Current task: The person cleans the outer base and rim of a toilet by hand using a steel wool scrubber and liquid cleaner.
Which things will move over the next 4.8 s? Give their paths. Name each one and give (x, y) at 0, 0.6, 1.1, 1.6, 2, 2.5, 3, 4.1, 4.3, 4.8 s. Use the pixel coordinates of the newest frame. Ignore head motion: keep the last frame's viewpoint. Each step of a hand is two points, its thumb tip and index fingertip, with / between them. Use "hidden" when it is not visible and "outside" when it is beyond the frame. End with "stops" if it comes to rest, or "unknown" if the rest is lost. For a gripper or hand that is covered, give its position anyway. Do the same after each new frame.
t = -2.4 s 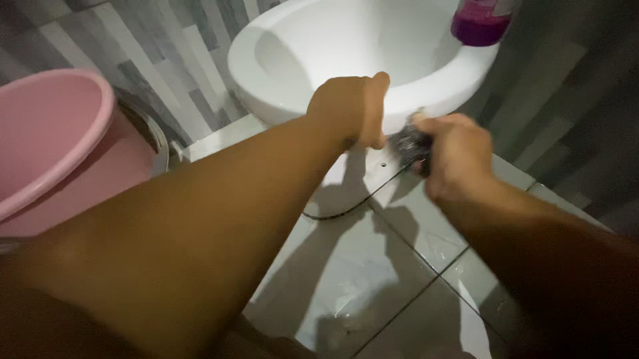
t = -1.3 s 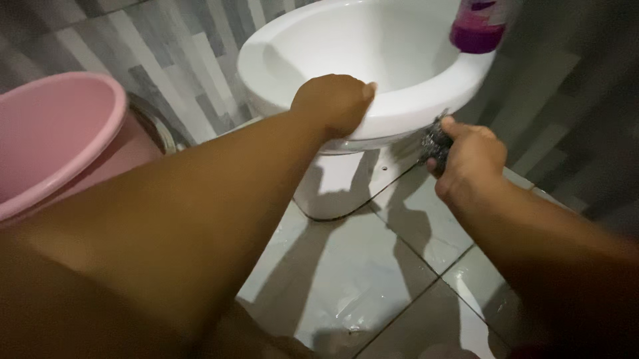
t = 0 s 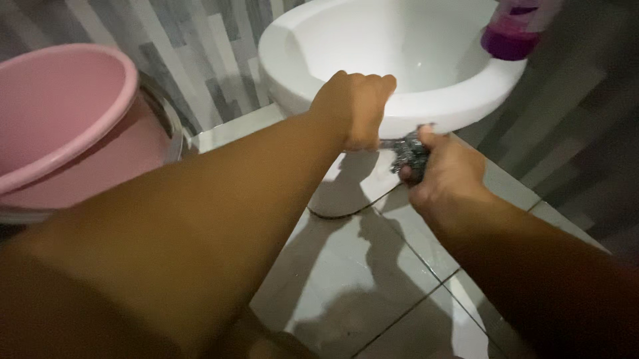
steel wool scrubber: (411, 156) (414, 151) (406, 156) (421, 149) (406, 159) (421, 152) (426, 148) (435, 149) (410, 156) (426, 151)
left hand: (370, 145)/(373, 107) (364, 143)/(371, 109) (368, 144)/(377, 106) (367, 142)/(377, 106) (365, 141)/(376, 107) (370, 143)/(378, 106) (363, 138)/(375, 105) (361, 135)/(374, 108) (365, 135)/(377, 108) (364, 144)/(377, 106)
right hand: (425, 128)/(427, 134) (428, 122)/(426, 130) (425, 130)/(423, 136) (435, 123)/(433, 128) (422, 127)/(424, 130) (433, 120)/(435, 125) (436, 116)/(436, 126) (453, 122)/(448, 131) (429, 129)/(428, 135) (442, 123)/(437, 129)

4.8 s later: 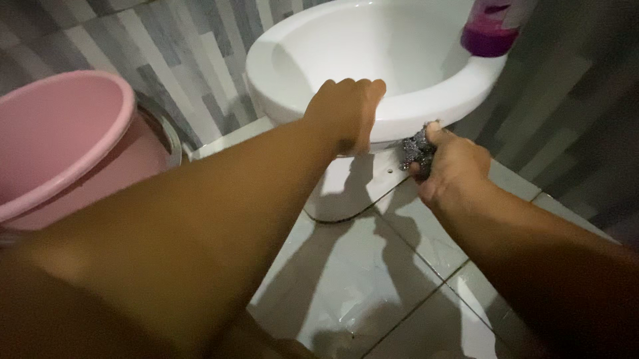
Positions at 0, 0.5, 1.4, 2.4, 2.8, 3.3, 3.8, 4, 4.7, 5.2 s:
steel wool scrubber: (418, 152) (406, 156) (425, 149) (399, 157) (386, 175) (396, 176) (387, 163) (396, 159) (382, 137) (396, 142)
left hand: (359, 147)/(368, 110) (361, 135)/(373, 104) (360, 127)/(367, 109) (361, 135)/(370, 108) (368, 151)/(364, 155) (391, 161)/(372, 158) (396, 130)/(395, 144) (384, 131)/(385, 142) (387, 138)/(345, 135) (382, 155)/(363, 109)
right hand: (432, 123)/(428, 129) (425, 122)/(426, 130) (438, 117)/(437, 128) (413, 122)/(414, 131) (390, 137)/(379, 149) (385, 177)/(390, 165) (399, 144)/(403, 146) (407, 134)/(410, 138) (389, 135)/(406, 124) (398, 140)/(414, 120)

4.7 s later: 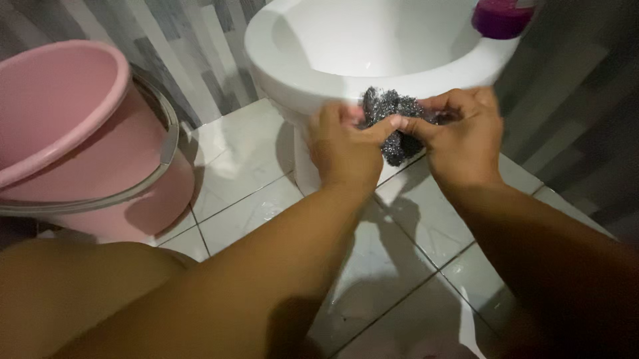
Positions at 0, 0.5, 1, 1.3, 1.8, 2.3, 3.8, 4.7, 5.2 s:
steel wool scrubber: (393, 122) (407, 128) (409, 133) (426, 124) (404, 129) (396, 129) (312, 85) (348, 107) (384, 116)
left hand: (398, 123)/(354, 119) (392, 141)/(374, 92) (406, 132)/(393, 83) (419, 123)/(399, 84) (394, 133)/(381, 96) (384, 131)/(374, 96) (297, 78)/(300, 52) (352, 117)/(362, 75) (386, 122)/(383, 74)
right hand: (401, 120)/(420, 109) (410, 126)/(429, 106) (421, 131)/(415, 81) (421, 67)/(415, 81) (423, 73)/(420, 88) (423, 74)/(422, 92) (412, 65)/(410, 84) (407, 71)/(407, 90) (414, 70)/(412, 84)

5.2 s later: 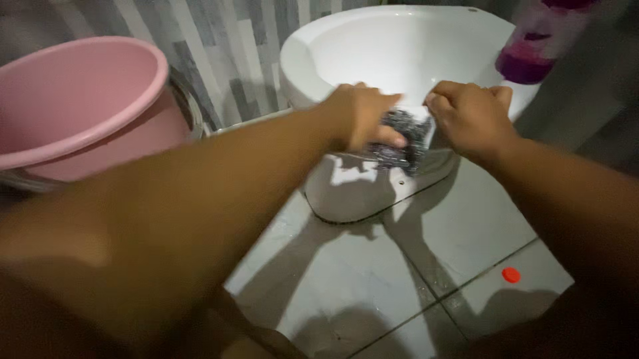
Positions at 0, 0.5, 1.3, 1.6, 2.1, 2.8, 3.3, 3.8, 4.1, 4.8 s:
steel wool scrubber: (399, 139) (421, 144) (397, 143) (399, 146) (400, 150) (363, 143) (347, 142) (388, 153) (395, 156) (430, 157)
left hand: (401, 145)/(401, 98) (423, 151)/(399, 119) (402, 151)/(385, 120) (396, 155)/(380, 118) (401, 160)/(397, 118) (364, 156)/(355, 124) (345, 149)/(345, 113) (384, 159)/(377, 121) (389, 167)/(380, 126) (425, 167)/(405, 127)
right hand: (432, 97)/(429, 109) (435, 94)/(429, 104) (449, 96)/(440, 101) (450, 96)/(442, 105) (453, 95)/(443, 105) (457, 98)/(445, 106) (455, 98)/(443, 106) (445, 103)/(434, 109) stops

